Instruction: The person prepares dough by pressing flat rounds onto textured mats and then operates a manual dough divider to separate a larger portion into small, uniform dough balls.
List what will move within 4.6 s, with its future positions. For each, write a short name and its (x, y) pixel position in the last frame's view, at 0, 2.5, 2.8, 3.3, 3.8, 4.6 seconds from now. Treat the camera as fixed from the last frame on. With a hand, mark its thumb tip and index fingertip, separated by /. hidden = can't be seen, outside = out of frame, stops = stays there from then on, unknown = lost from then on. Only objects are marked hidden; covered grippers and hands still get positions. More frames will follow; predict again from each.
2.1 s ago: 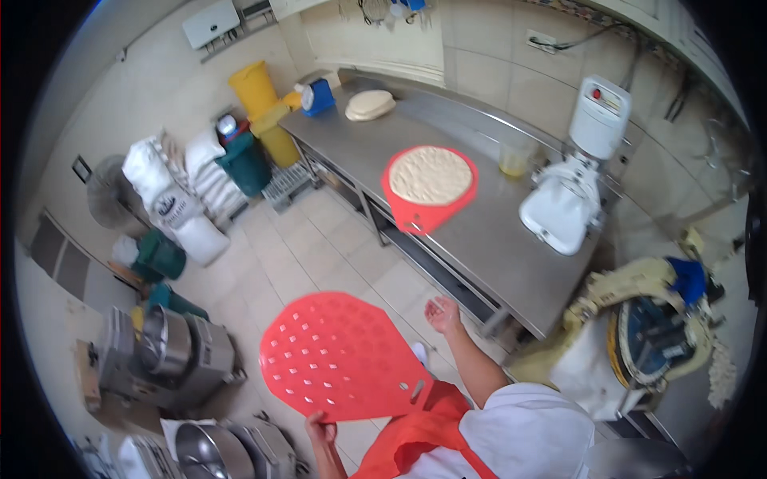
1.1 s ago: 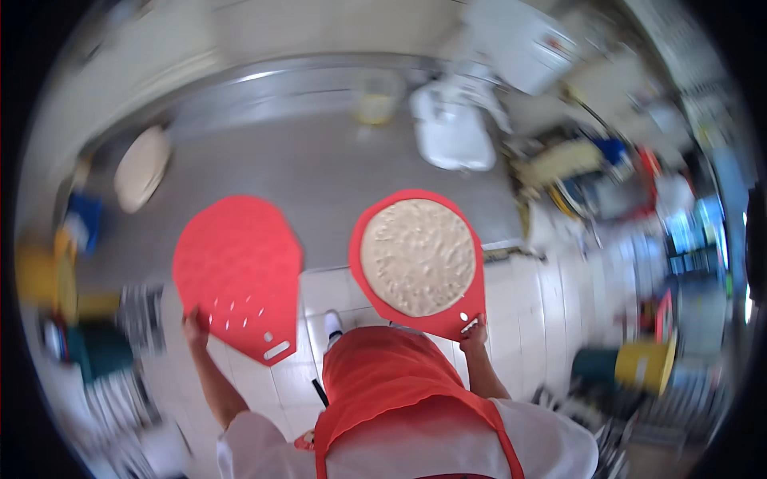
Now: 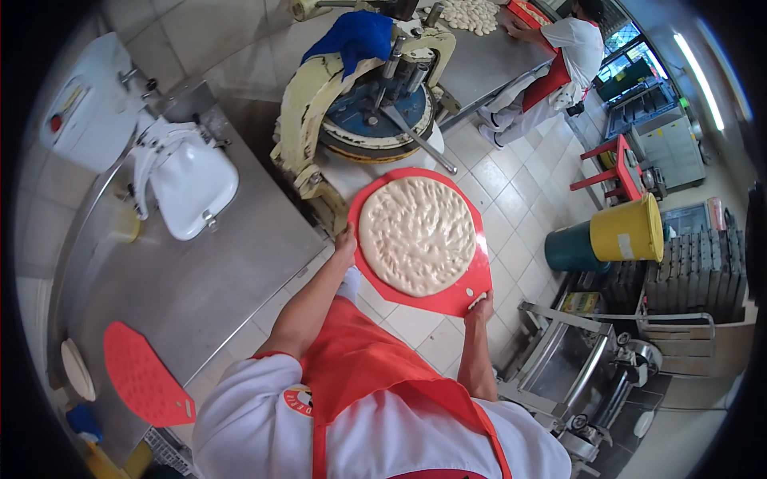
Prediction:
red textured plastic mat with dough round: (419, 241) (401, 174) stops
long metal press lever of dough divider: hidden (500, 178) (471, 166) (383, 182) (381, 176) (388, 168)
short chrome cutting lever of dough divider: (419, 140) hidden hidden (404, 127) (423, 146) (423, 146)
thin dark rounding lever of dough divider: hidden hidden hidden (417, 210) (386, 225) (353, 243)
left hand: (337, 221)/(343, 225) (500, 160)/(508, 149) (443, 183)/(452, 167) (437, 148)/(433, 148) (364, 237)/(359, 233) (344, 261)/(342, 261)
right hand: (482, 283)/(475, 289) (537, 261)/(540, 262) (539, 270)/(539, 271) (456, 257)/(458, 257) (463, 254)/(466, 254) (469, 254)/(474, 254)

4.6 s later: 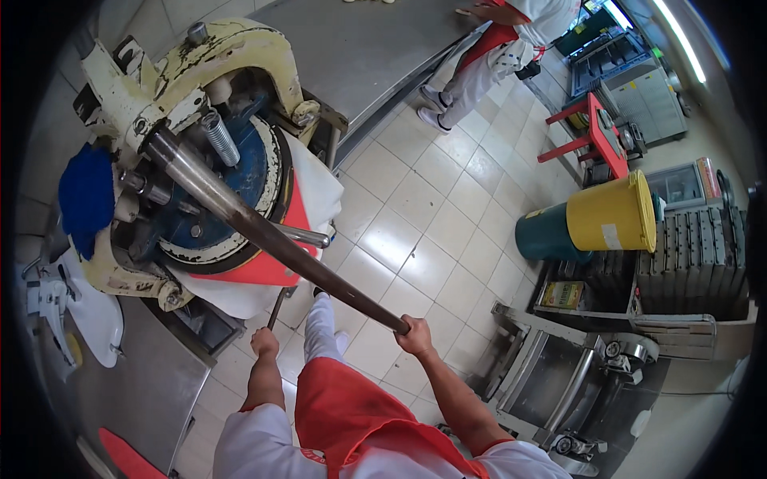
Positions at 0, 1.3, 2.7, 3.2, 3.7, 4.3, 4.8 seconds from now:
long metal press lever of dough divider: (273, 239) (289, 222) (282, 241) stops

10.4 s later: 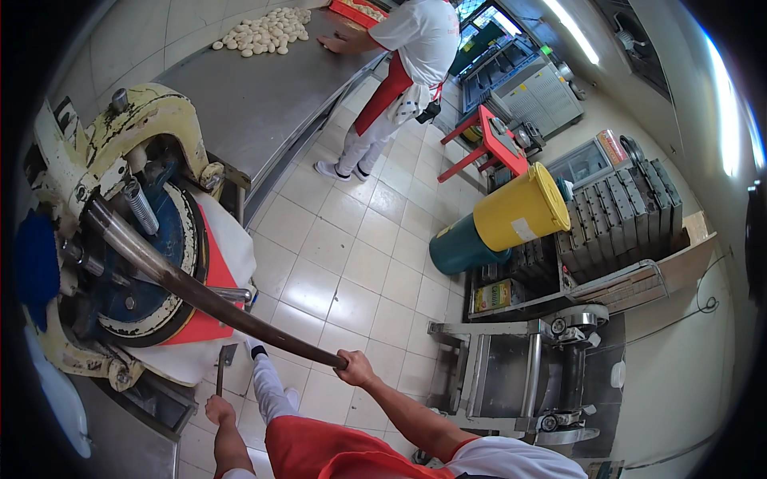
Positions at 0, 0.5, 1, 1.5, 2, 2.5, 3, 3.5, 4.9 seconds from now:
left hand: (218, 403)/(219, 403) (220, 400)/(220, 400) (205, 395)/(204, 397) (209, 398)/(205, 404) (216, 402)/(212, 400) stops

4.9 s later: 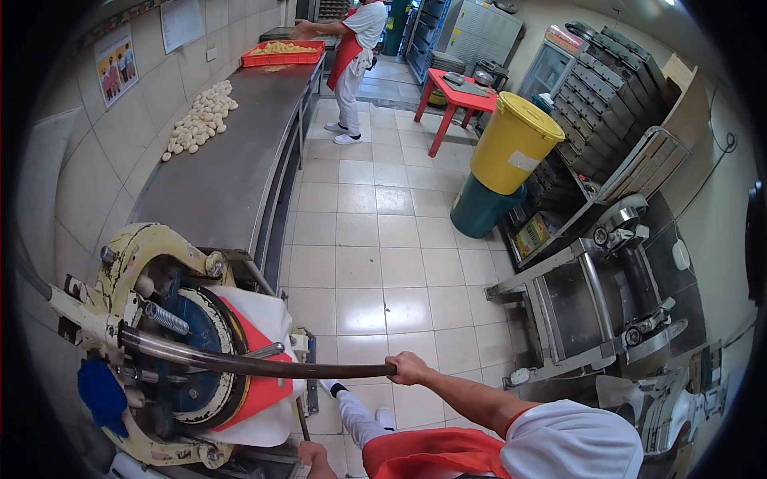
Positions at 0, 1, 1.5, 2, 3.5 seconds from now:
long metal press lever of dough divider: (256, 366) (252, 371) (263, 366) (264, 366) (278, 314)
right hand: (388, 375)/(391, 368) (386, 375)/(391, 371) (403, 374)/(406, 369) (402, 374)/(405, 369) (415, 370)/(424, 365)

